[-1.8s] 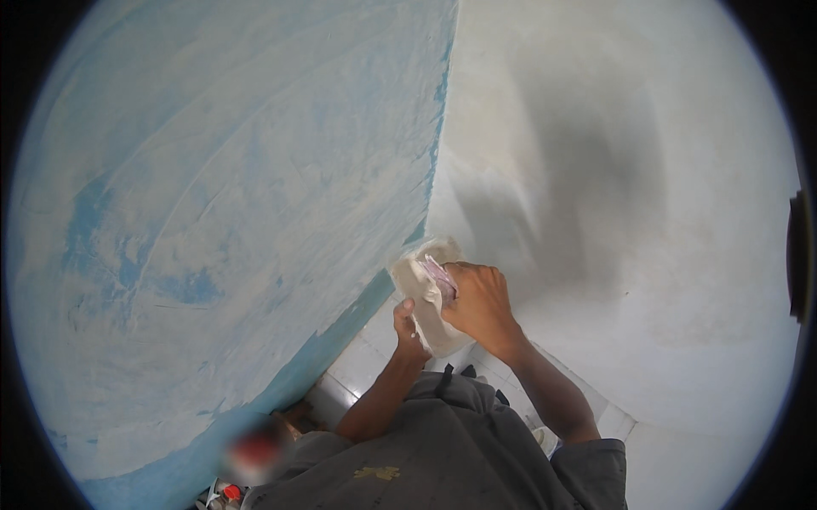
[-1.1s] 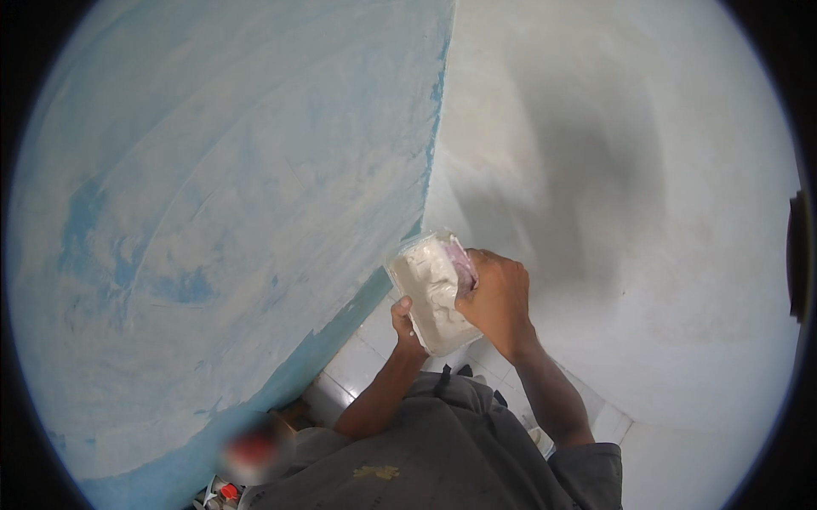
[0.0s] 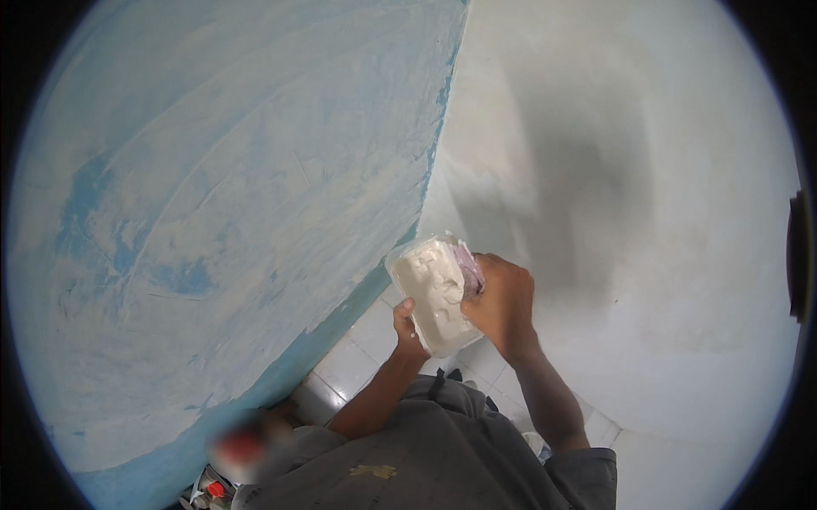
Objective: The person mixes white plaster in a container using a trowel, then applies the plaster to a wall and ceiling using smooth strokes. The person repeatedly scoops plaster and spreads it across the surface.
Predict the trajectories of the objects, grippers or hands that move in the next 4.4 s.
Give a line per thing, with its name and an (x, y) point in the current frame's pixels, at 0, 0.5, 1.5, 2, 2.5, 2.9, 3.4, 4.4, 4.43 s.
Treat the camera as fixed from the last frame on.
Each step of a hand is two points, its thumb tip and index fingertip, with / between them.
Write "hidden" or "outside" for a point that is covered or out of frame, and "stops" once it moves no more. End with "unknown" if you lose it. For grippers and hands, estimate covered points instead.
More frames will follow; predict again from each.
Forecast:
left hand: (409, 299)/(440, 270) (386, 297)/(419, 259) (395, 298)/(422, 252) (398, 293)/(433, 264) (410, 294)/(439, 262) (408, 297)/(434, 262) (400, 300)/(426, 261) (426, 303)/(452, 269) (429, 302)/(456, 267)
right hand: (470, 286)/(473, 269) (482, 269)/(483, 265) (471, 279)/(471, 256) (465, 284)/(464, 272) (472, 282)/(476, 276) (475, 278)/(481, 274) (461, 277)/(468, 273) (474, 277)/(479, 270) (479, 277)/(483, 269)

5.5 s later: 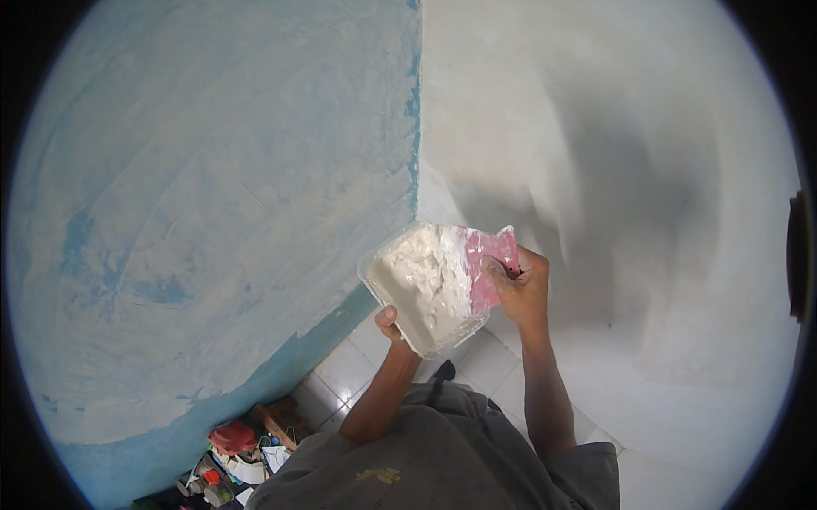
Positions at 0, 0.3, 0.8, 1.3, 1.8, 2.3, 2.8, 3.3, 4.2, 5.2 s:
clear plastic plaster container: (423, 289) (416, 292) (413, 295) (402, 301) (409, 305) (416, 301) (409, 305) stops
pink plastic plaster scraper: (481, 266) (481, 259) (501, 271) (469, 296) (527, 248) (471, 298) (421, 299) (458, 289) (448, 281) (408, 303)
left hand: (391, 311)/(411, 256) (383, 314)/(406, 258) (366, 305)/(399, 264) (346, 303)/(390, 260) (357, 314)/(401, 264) (387, 324)/(419, 284) (388, 321)/(421, 287) (381, 319)/(414, 280) (375, 323)/(407, 275) (376, 318)/(415, 284)
right hand: (484, 258)/(485, 254) (485, 249)/(488, 247) (495, 279)/(491, 263) (491, 318)/(472, 310) (535, 266)/(531, 252) (480, 296)/(487, 290) (435, 311)/(435, 303) (461, 293)/(467, 286) (455, 285)/(456, 269) (420, 308)/(422, 301)

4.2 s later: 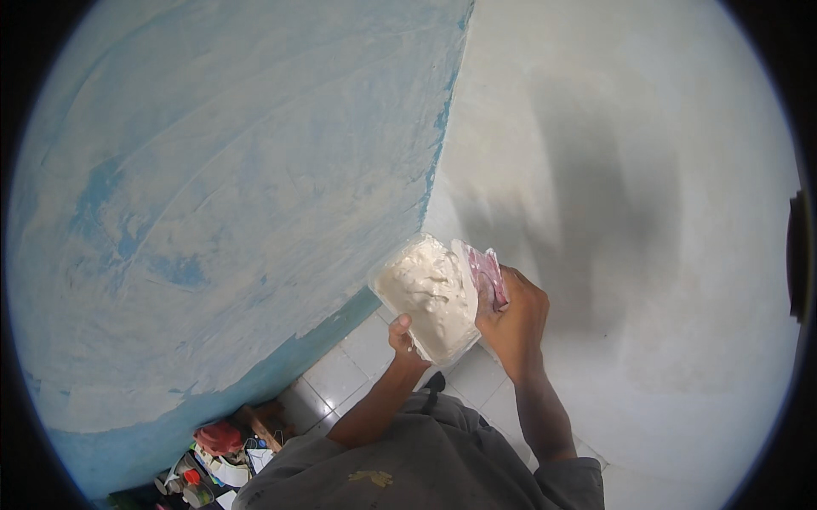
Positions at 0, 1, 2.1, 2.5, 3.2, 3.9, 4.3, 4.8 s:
clear plastic plaster container: (426, 298) (429, 300) (432, 300) (437, 313) (461, 315) (452, 302) (462, 303) (451, 301)
pink plastic plaster scraper: (480, 278) (438, 298) (452, 323) (480, 336) (487, 359) (484, 368) (487, 372) (496, 353)
left hand: (403, 317)/(430, 275) (401, 313)/(437, 284) (403, 301)/(433, 281) (403, 305)/(436, 291) (433, 309)/(461, 295) (423, 285)/(455, 278) (433, 286)/(463, 278) unknown
right hand: (486, 282)/(488, 268) (450, 303)/(451, 297) (459, 305)/(455, 308) (493, 320)/(481, 317) (497, 348)/(496, 352) (494, 356)/(491, 353) (499, 360)/(497, 357) (506, 344)/(502, 344)

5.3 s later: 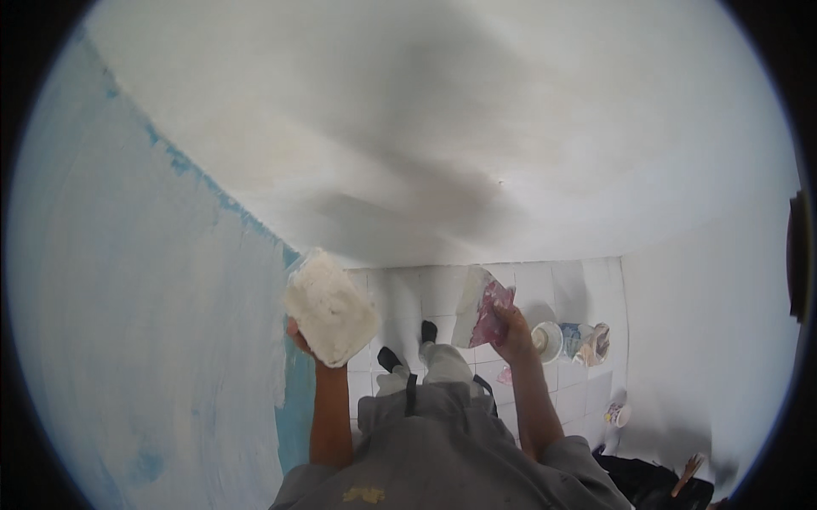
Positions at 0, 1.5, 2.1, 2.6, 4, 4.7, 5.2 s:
clear plastic plaster container: (331, 307) (284, 346) (295, 339) (294, 342) (289, 343) (320, 356) (319, 366)
pink plastic plaster scraper: (485, 310) (439, 216) (461, 226) (450, 206) (491, 229) (557, 206) (494, 219)
left hand: (284, 320)/(311, 276) (253, 342)/(284, 314) (264, 336)/(299, 309) (262, 340)/(296, 312) (257, 340)/(287, 311) (292, 355)/(318, 323) (290, 372)/(315, 336)
right hand: (494, 303)/(482, 295) (443, 219)/(447, 218) (461, 230)/(468, 225) (451, 214)/(456, 210) (486, 231)/(492, 227) (549, 219)/(558, 209) (484, 218)/(493, 210)

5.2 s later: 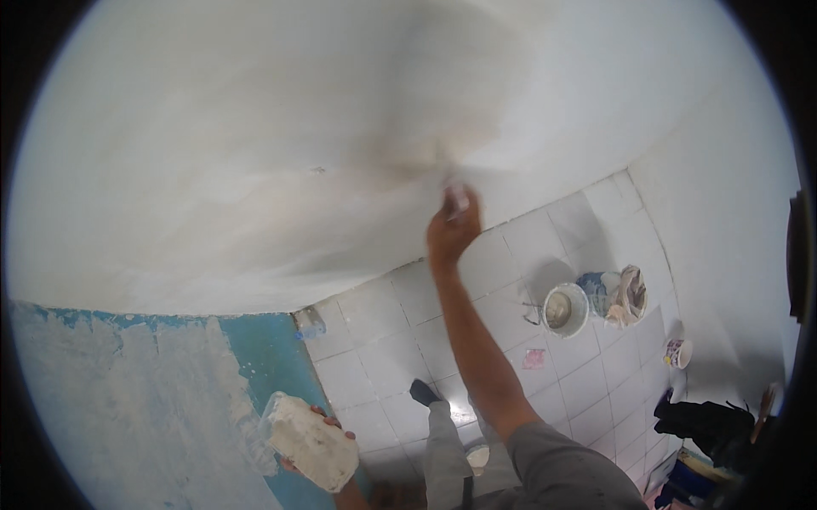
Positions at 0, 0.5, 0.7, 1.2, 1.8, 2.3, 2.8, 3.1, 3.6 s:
clear plastic plaster container: (310, 441) (298, 429) (298, 429) (284, 429) (309, 410) (316, 419) (310, 423) (296, 427) (290, 426)
pink plastic plaster scraper: (453, 187) (465, 193) (550, 105) (391, 209) (450, 200) (456, 174) (516, 138) (382, 211) (395, 204)
left hand: (280, 459)/(295, 409) (266, 442)/(283, 395) (265, 441)/(286, 395) (253, 438)/(272, 394) (276, 422)/(301, 374) (284, 428)/(304, 385) (277, 434)/(296, 391) (265, 433)/(284, 393) (259, 433)/(277, 394)
right hand: (440, 191)/(447, 176) (462, 196)/(466, 181) (539, 132)/(548, 110) (405, 223)/(402, 206) (462, 210)/(466, 193) (462, 186)/(466, 169) (513, 157)/(518, 142) (398, 233)/(396, 208) (392, 227)/(399, 205)

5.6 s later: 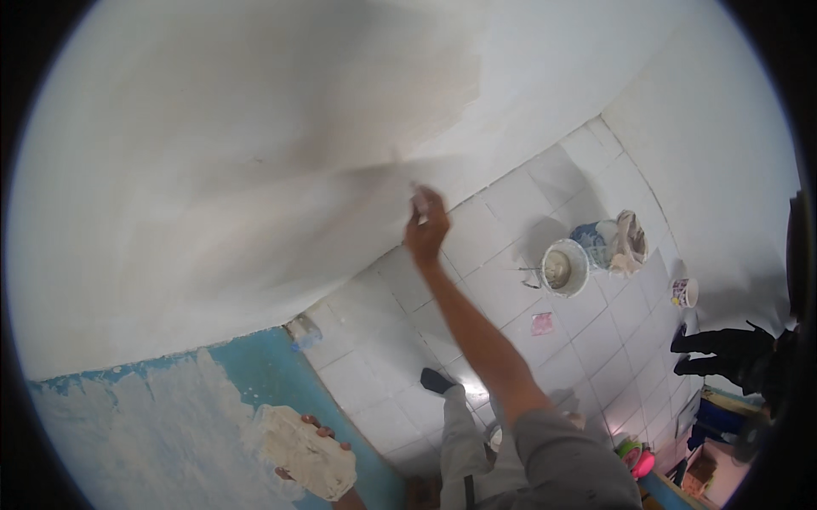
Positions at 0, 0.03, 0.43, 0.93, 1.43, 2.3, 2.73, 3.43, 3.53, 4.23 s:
clear plastic plaster container: (306, 453) (307, 452) (320, 449) (317, 452) (310, 450) (304, 453) (306, 454) (300, 472) (296, 477) (286, 464)
pink plastic plaster scraper: (414, 190) (437, 180) (451, 131) (488, 113) (508, 114) (435, 146) (523, 83) (401, 163) (346, 207) (355, 220)
left hand: (276, 467)/(287, 417) (278, 467)/(289, 417) (289, 467)/(304, 415) (286, 468)/(299, 417) (278, 468)/(296, 415) (273, 471)/(293, 419) (276, 474)/(295, 420) (273, 486)/(279, 441) (268, 486)/(275, 440) (260, 481)/(276, 437)
right hand: (416, 190)/(420, 174) (436, 181)/(440, 166) (447, 148)/(453, 132) (462, 132)/(479, 114) (499, 132)/(503, 123) (435, 150)/(440, 136) (513, 99)/(517, 94) (397, 181)/(401, 167) (360, 211)/(361, 197) (371, 222)/(374, 210)

